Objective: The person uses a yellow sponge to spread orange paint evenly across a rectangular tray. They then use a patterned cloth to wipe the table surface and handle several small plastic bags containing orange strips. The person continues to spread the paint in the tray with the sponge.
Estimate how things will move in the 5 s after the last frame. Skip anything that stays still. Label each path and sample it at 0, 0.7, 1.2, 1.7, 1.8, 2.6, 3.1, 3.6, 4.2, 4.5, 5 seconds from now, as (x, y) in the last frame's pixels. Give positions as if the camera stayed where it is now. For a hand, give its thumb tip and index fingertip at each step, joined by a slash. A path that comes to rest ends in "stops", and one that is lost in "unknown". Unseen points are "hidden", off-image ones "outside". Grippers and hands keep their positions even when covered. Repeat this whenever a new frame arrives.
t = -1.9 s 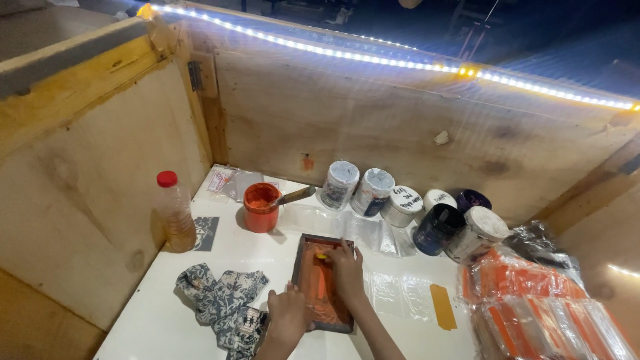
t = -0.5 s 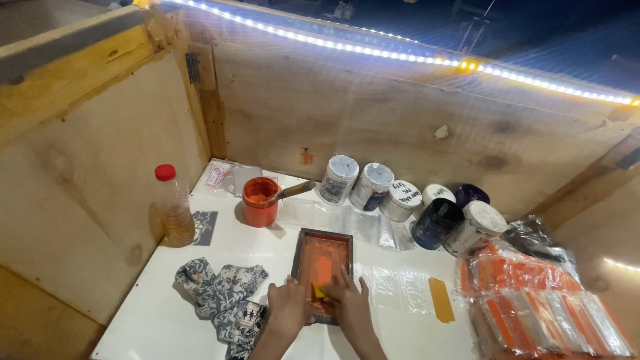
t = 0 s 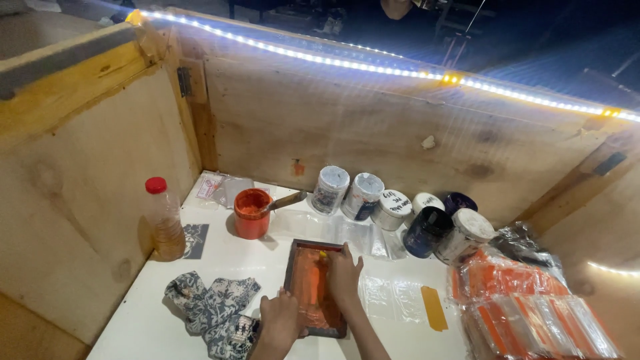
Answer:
yellow sponge squeegee: (323, 255) (313, 274) (320, 300) (322, 266) (321, 270) (330, 265) (336, 287) (322, 283) (335, 349) (343, 341) (343, 341)
left hand: (308, 338)/(290, 302) (304, 336)/(292, 302) (306, 337)/(292, 307) (308, 337)/(289, 303) (309, 337)/(289, 301) (307, 337)/(289, 315) (305, 336)/(289, 316) (300, 340)/(290, 315) (306, 320)/(296, 300) (296, 287)/(283, 291) (288, 286)/(281, 294)
right hand: (334, 269)/(324, 261) (319, 290)/(312, 279) (318, 312)/(316, 304) (324, 271)/(319, 266) (325, 276)/(317, 271) (325, 272)/(318, 270) (326, 291)/(318, 288) (313, 290)/(309, 286) (315, 332)/(309, 324) (353, 314)/(356, 297) (360, 318)/(359, 303)

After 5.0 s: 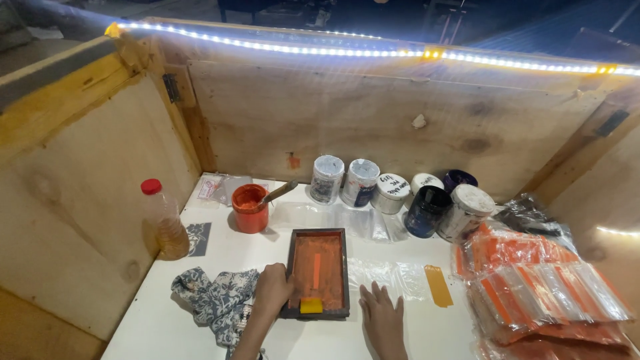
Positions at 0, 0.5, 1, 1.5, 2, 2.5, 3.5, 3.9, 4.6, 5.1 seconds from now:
dark-framed rectangular tray with orange paint: (317, 273) (316, 270) (289, 276) (310, 281) (362, 276) (352, 276) stops
left hand: (290, 276)/(284, 283) (289, 278)/(282, 285) (262, 286)/(259, 291) (281, 286)/(277, 294) (318, 276)/(313, 268) (287, 301)/(308, 281) (289, 299)/(308, 283) (289, 299)/(308, 282) (288, 300)/(307, 282) (293, 291)/(307, 278)
right hand: (364, 301)/(362, 287) (364, 302)/(363, 288) (360, 306)/(360, 284) (337, 342)/(338, 323) (395, 331)/(392, 315) (376, 327)/(380, 312) (378, 330)/(381, 316) stops

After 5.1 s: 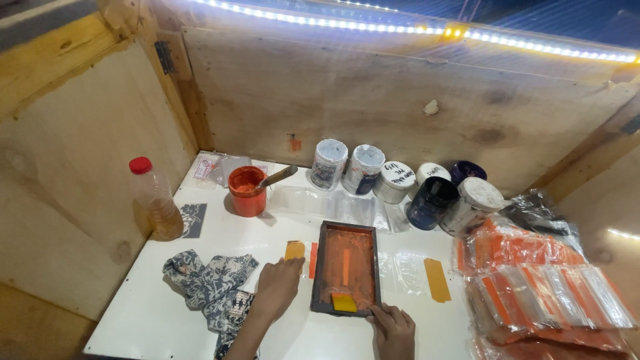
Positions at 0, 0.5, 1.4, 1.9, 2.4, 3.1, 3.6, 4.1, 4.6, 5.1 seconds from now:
yellow sponge squeegee: (343, 302) (343, 302) (339, 282) (343, 248) (344, 292) (342, 273) (345, 243) (341, 286) (345, 256) (348, 281)
left hand: (287, 276)/(301, 264) (310, 279)/(306, 259) (319, 310)/(323, 258) (314, 289)/(323, 259) (322, 312)/(327, 259) (322, 312)/(326, 257) (323, 291)/(323, 254) (322, 310)/(327, 257) stops
right hand: (369, 321)/(373, 306) (368, 320)/(372, 305) (345, 296)/(344, 281) (352, 258)/(347, 249) (356, 304)/(348, 289) (349, 287)/(344, 282) (351, 248)/(345, 245) (352, 300)/(340, 286) (352, 264)/(347, 257) (357, 289)/(353, 282)

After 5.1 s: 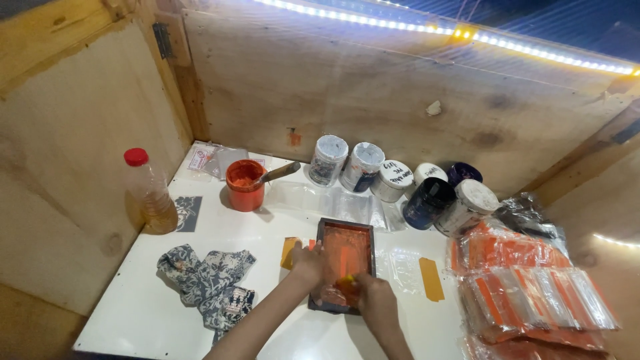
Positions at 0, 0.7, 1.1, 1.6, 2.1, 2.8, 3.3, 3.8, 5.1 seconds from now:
yellow sponge squeegee: (349, 280) (348, 259) (347, 253) (343, 283) (346, 242) (350, 251) (354, 265) (338, 288) (343, 244)
left hand: (324, 308)/(326, 256) (324, 309)/(325, 254) (325, 307)/(325, 253) (322, 309)/(327, 270) (327, 278)/(330, 261) (335, 288)/(327, 254) (325, 310)/(326, 253) (328, 307)/(324, 252) (322, 290)/(325, 255)
right hand: (357, 288)/(353, 281) (352, 266)/(352, 261) (355, 262)/(348, 253) (360, 298)/(345, 281) (353, 251)/(348, 244) (355, 256)/(351, 250) (358, 275)/(352, 268) (352, 303)/(342, 285) (351, 260)/(346, 243)

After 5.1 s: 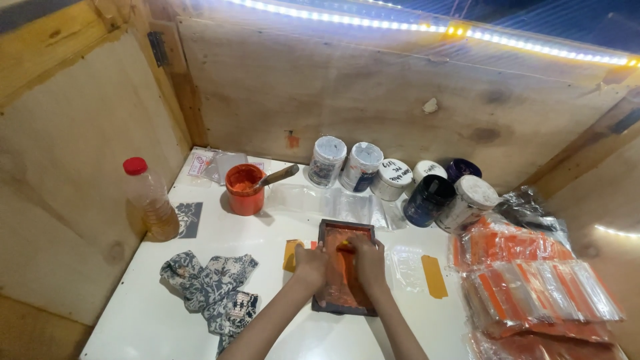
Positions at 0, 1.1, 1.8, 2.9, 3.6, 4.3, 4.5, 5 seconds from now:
yellow sponge squeegee: (345, 244) (343, 270) (351, 245) (346, 246) (345, 282) (346, 276) (352, 264) (351, 252)
left hand: (325, 290)/(327, 255) (330, 309)/(330, 254) (331, 278)/(329, 264) (335, 286)/(327, 266) (328, 311)/(326, 258) (330, 304)/(329, 264) (328, 302)/(325, 264) (319, 310)/(319, 283)
right hand: (353, 259)/(347, 242) (350, 280)/(342, 269) (356, 249)/(353, 242) (360, 255)/(349, 245) (352, 291)/(346, 281) (349, 292)/(346, 278) (357, 275)/(352, 265) (355, 258)/(352, 250)

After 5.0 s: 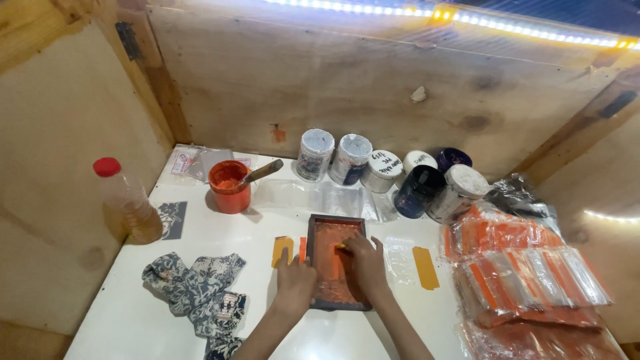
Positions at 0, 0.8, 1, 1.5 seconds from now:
yellow sponge squeegee: (341, 246) (342, 265) (338, 231) (332, 242)
left hand: (310, 306)/(309, 278) (327, 304)/(310, 294) stops
right hand: (345, 252)/(341, 244) (354, 276)/(344, 263) (344, 238)/(339, 229) (340, 252)/(330, 246)

